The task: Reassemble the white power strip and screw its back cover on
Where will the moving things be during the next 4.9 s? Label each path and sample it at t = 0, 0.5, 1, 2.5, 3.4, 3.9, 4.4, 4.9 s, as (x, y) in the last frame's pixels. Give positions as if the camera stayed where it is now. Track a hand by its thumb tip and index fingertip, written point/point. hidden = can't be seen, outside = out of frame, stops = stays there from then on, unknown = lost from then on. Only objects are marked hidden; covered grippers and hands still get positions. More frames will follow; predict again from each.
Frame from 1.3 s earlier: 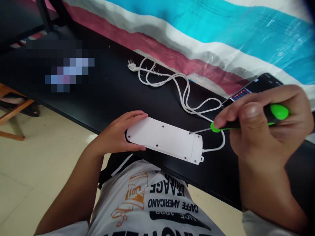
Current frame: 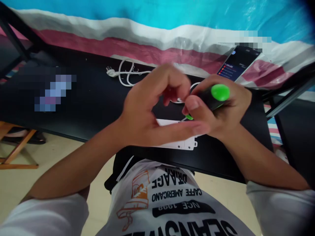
green and black screwdriver: (207, 102) (205, 93) (196, 97) (196, 89) (196, 90) (214, 85) (219, 78) (214, 78)
left hand: (206, 128)/(191, 101) (201, 113)/(173, 93) (206, 110)/(230, 78) (193, 107)/(226, 64) (199, 112)/(216, 82) (208, 95)/(239, 71) (213, 89)/(246, 61) (220, 93)/(234, 69)
right hand: (183, 102)/(191, 106) (179, 97)/(184, 102) (235, 76)/(234, 62) (232, 76)/(224, 81) (235, 75)/(227, 80) (238, 75)/(228, 81) (249, 74)/(230, 89) (189, 104)/(197, 104)

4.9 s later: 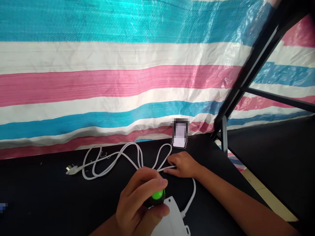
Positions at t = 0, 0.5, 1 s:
green and black screwdriver: (157, 197) (157, 203) (159, 211)
left hand: (166, 209)/(167, 183) (166, 210)/(168, 190) (165, 223)/(170, 196)
right hand: (165, 172)/(172, 168) (164, 167)/(168, 167) (166, 161)/(171, 166)

